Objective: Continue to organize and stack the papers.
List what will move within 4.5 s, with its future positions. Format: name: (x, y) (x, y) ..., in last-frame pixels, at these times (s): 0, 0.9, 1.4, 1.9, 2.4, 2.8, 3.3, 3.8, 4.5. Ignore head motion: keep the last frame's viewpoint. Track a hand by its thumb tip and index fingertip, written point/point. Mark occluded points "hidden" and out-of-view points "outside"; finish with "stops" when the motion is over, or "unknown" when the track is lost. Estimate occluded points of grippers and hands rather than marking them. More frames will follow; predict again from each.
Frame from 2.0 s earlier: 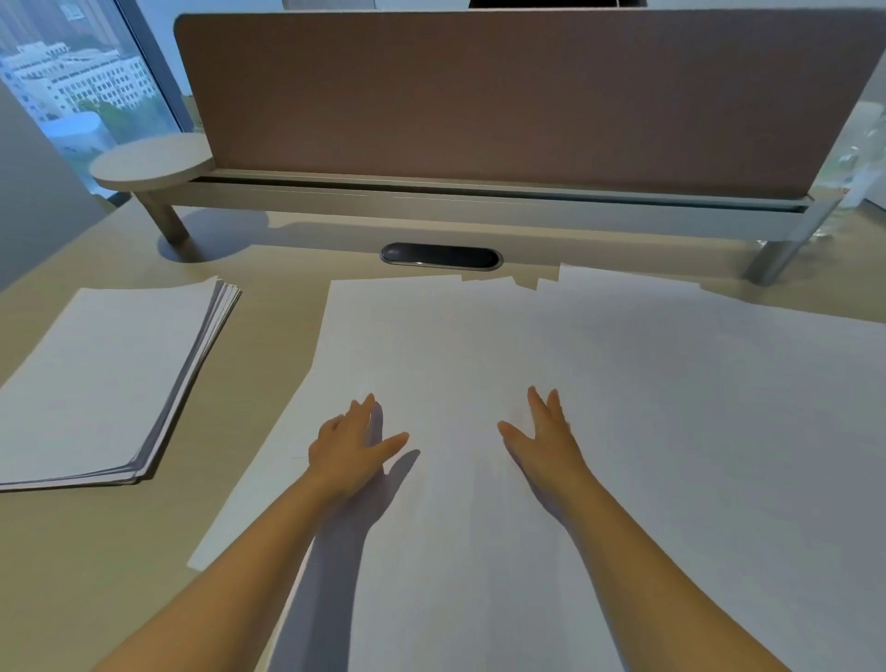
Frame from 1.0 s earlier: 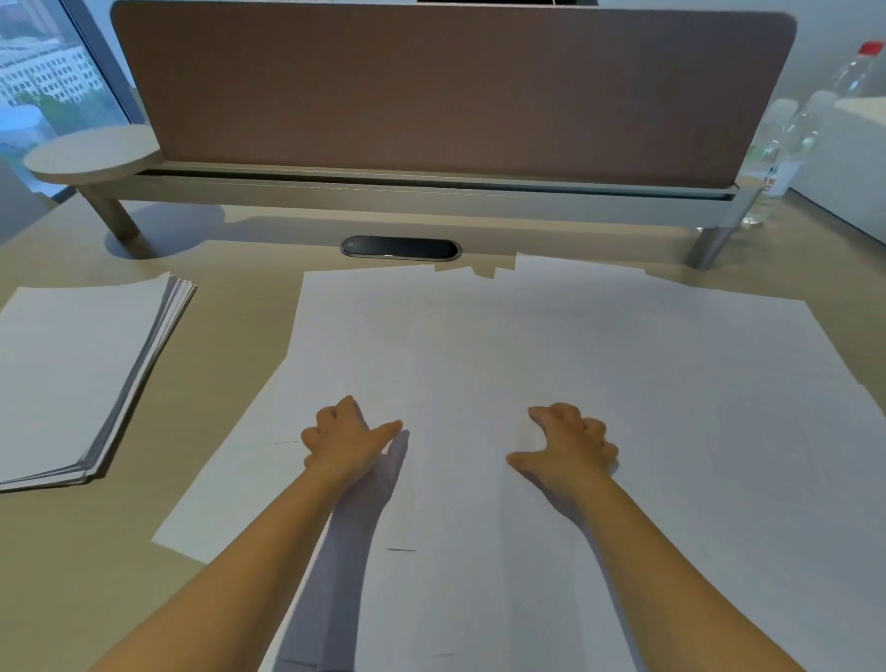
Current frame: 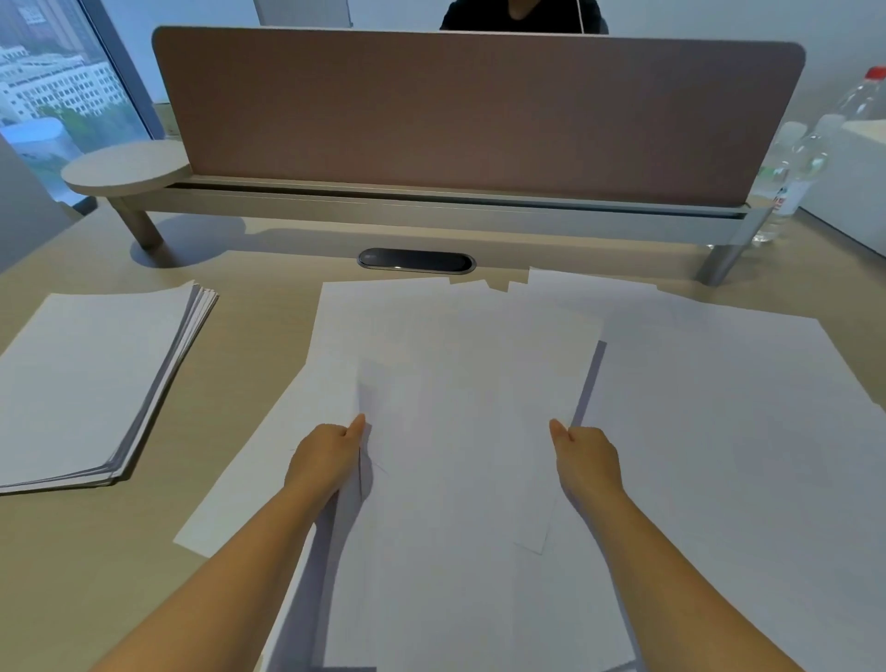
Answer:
bunch of white paper sheets: (464, 436) (453, 432) (425, 426) (405, 425) (392, 368) (388, 245) (415, 306) (417, 313) (429, 301)
left hand: (355, 410)/(353, 457) (378, 391)/(339, 374) (357, 396)/(323, 386) (330, 424)/(310, 423) (300, 370)/(306, 358) (269, 226)/(275, 213) (330, 312)/(318, 285) (329, 295)/(311, 271) (353, 322)/(354, 303)
right hand: (559, 417)/(565, 454) (543, 409)/(582, 390) (503, 394)/(538, 380) (456, 421)/(461, 406) (435, 378)/(437, 365) (436, 228)/(438, 216) (466, 295)/(479, 281) (468, 303)/(470, 279) (476, 321)/(475, 302)

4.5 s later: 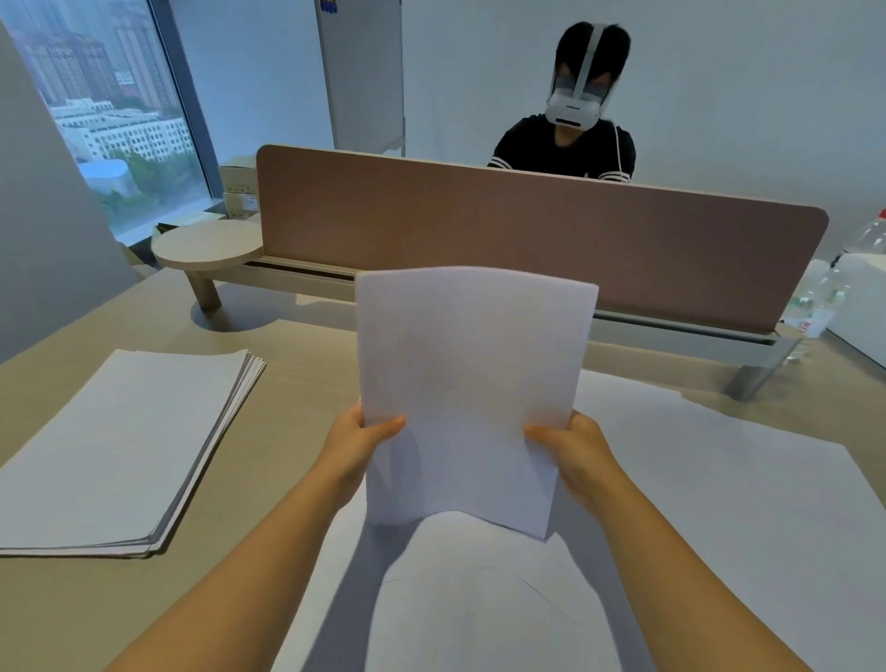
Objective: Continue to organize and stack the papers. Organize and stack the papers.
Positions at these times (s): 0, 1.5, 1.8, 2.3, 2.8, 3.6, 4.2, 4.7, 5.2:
bunch of white paper sheets: (468, 395) (153, 428) (146, 450) (164, 426) stops
bunch of white paper sheets: hidden hidden hidden hidden (526, 525) (516, 518) (477, 484) (442, 497) (528, 541)
left hand: (403, 420)/(405, 399) (31, 451)/(39, 429) (23, 460)/(31, 437) (280, 433)/(290, 427) (437, 503)/(408, 461) (435, 466)/(406, 459) (400, 458)/(388, 476) (346, 494)/(354, 500) (447, 512)/(437, 496)
right hand: (520, 432)/(518, 410) (226, 439)/(208, 434) (215, 452)/(207, 442) (390, 448)/(386, 448) (639, 553)/(683, 531) (611, 543)/(660, 528) (563, 509)/(583, 493) (533, 507)/(559, 512) (607, 536)/(617, 531)

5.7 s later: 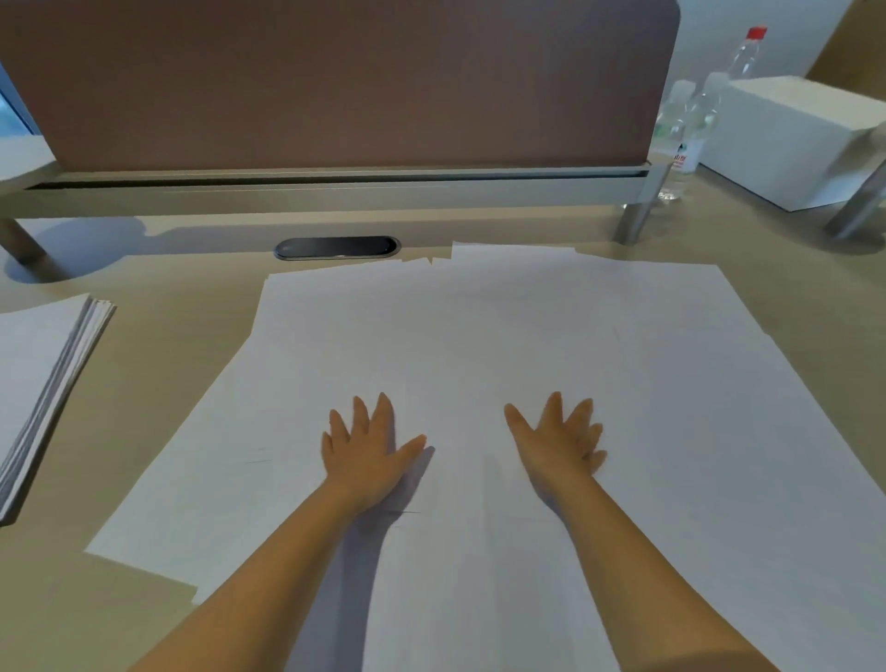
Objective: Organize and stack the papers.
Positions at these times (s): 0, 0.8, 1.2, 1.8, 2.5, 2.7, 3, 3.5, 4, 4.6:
bunch of white paper sheets: (457, 416) (450, 408) (435, 401) (409, 389) (377, 403) (354, 404) (329, 402) (300, 358) (241, 240) (241, 267)
left hand: (418, 432)/(379, 388) (401, 373)/(362, 351) (375, 384)/(364, 381) (343, 364)/(290, 336) (316, 382)/(276, 385) (290, 405)/(278, 413) (256, 409)/(248, 418) (208, 380)/(206, 362) (94, 229)/(106, 210) (91, 210)/(84, 191)
right hand: (509, 404)/(560, 389) (498, 405)/(552, 365) (485, 388)/(515, 360) (472, 360)/(518, 338) (438, 387)/(451, 371) (417, 396)/(425, 384) (392, 384)/(388, 371) (369, 361)/(375, 350) (306, 232)/(318, 221) (290, 210)/(306, 180)

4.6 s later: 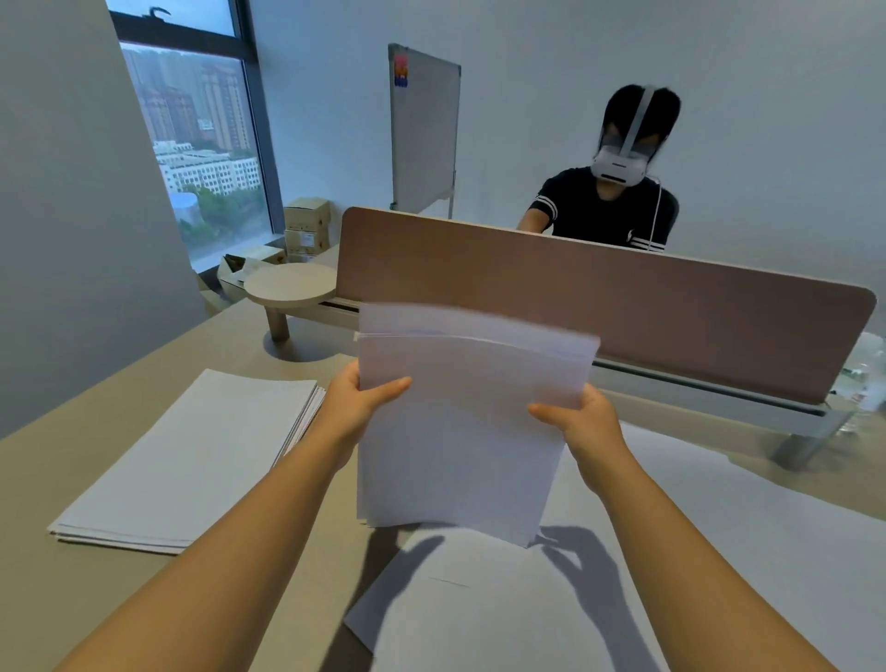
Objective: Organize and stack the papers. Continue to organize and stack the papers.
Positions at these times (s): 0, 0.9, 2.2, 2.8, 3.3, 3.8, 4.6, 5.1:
bunch of white paper sheets: (465, 423) (476, 397) (214, 469) (225, 445) stops
bunch of white paper sheets: hidden hidden hidden hidden (565, 620) (573, 629) (606, 644) outside
left hand: (408, 375)/(398, 356) (405, 397)/(409, 376) (122, 450)/(132, 439) (288, 429)/(297, 430) (475, 553)/(456, 524) (522, 584)/(473, 545) (563, 592)/(552, 592) (578, 579)/(538, 537)
right hand: (529, 404)/(538, 379) (537, 418)/(541, 419) (280, 447)/(272, 446) (402, 445)/(390, 450) (622, 585)/(639, 571) (625, 624)/(641, 615) (669, 645)/(740, 637) outside

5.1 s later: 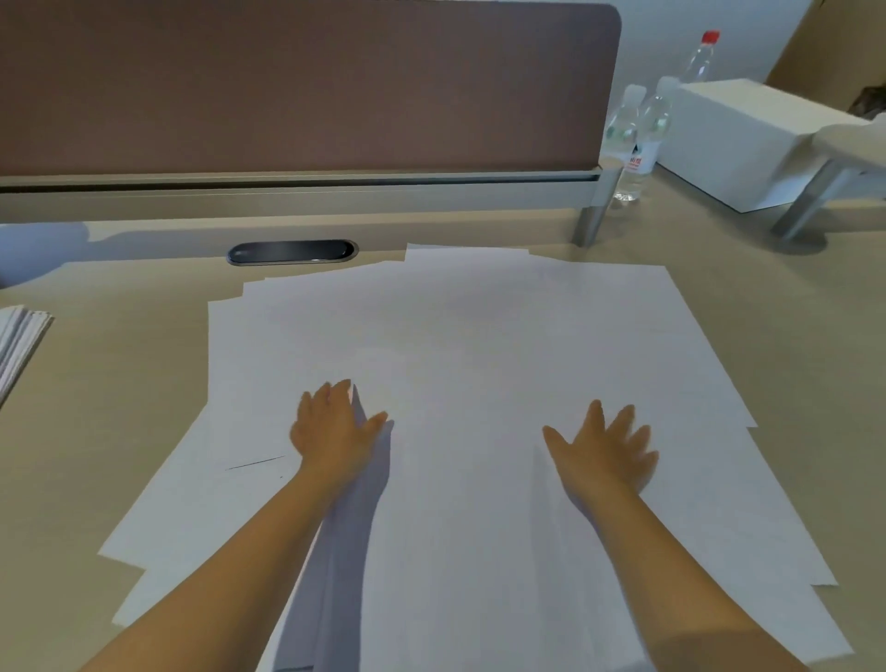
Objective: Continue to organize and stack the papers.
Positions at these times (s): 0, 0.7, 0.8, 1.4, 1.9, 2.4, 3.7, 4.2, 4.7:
bunch of white paper sheets: (471, 457) (482, 478) (485, 481) (489, 500) (476, 471) (453, 434) (437, 406) (427, 410) (405, 406)
left hand: (382, 407)/(343, 383) (413, 450)/(361, 407) (420, 449)/(371, 421) (411, 468)/(390, 463) (371, 416)/(377, 412) (356, 389)/(310, 357) (336, 365)/(303, 358) (355, 350)/(336, 343) (310, 377)/(299, 384)
right hand: (549, 425)/(603, 401) (552, 448)/(606, 437) (548, 454)/(595, 438) (558, 440)/(569, 430) (569, 412)/(565, 407) (567, 391)/(561, 381) (527, 402)/(525, 397) (500, 387)/(512, 368) (483, 388)/(477, 377)

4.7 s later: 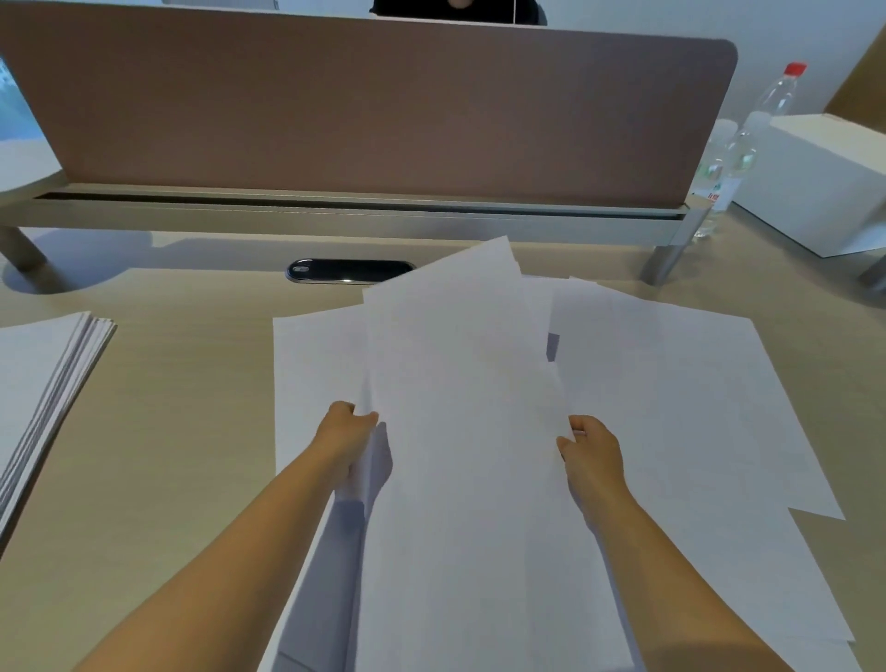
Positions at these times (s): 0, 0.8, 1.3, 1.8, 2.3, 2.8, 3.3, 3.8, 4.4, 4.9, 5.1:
bunch of white paper sheets: (471, 450) (450, 463) (471, 449) (522, 476) (559, 493) (516, 476) (438, 477) (407, 470) (379, 427) (374, 477) (388, 473)
left hand: (374, 411)/(359, 415) (362, 425)/(351, 444) (382, 429)/(355, 413) (429, 440)/(412, 445) (480, 456)/(448, 445) (417, 429)/(405, 428) (381, 448)/(326, 428) (353, 458)/(329, 465) (282, 459)/(293, 451) (290, 449)/(285, 445) (323, 445)/(312, 466)
right hand: (558, 440)/(551, 426) (532, 457)/(519, 442) (552, 452)/(547, 417) (645, 476)/(688, 453) (644, 469)/(667, 458) (597, 490)/(619, 493) (537, 479)/(544, 475) (500, 463)/(517, 444) (465, 429)/(511, 414) (468, 444)/(511, 415) (455, 422)/(490, 404)

